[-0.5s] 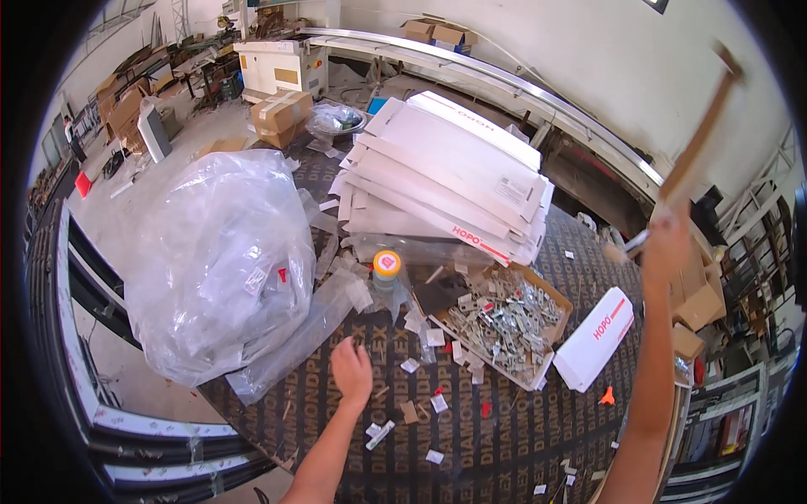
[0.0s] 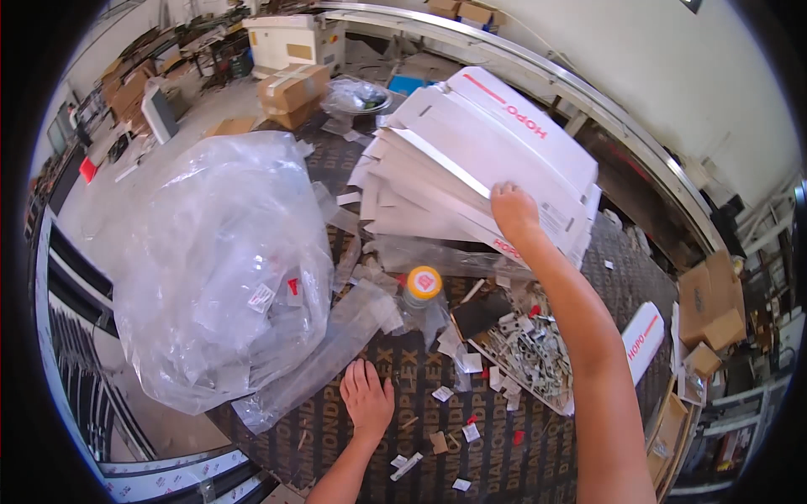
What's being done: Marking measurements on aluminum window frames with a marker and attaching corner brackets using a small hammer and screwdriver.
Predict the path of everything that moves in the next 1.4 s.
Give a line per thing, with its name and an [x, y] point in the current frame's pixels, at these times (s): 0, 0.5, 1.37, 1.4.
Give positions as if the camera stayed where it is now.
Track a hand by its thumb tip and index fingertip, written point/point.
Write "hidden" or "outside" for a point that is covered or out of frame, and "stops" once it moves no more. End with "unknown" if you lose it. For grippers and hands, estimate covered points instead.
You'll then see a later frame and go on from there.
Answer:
flat white HOPO cardboard box blank: [498, 141] [505, 168] stops
left hand: [385, 383]/[367, 364] [370, 366]/[356, 352] outside outside
right hand: [499, 209]/[501, 197] [480, 448]/[484, 440] outside outside

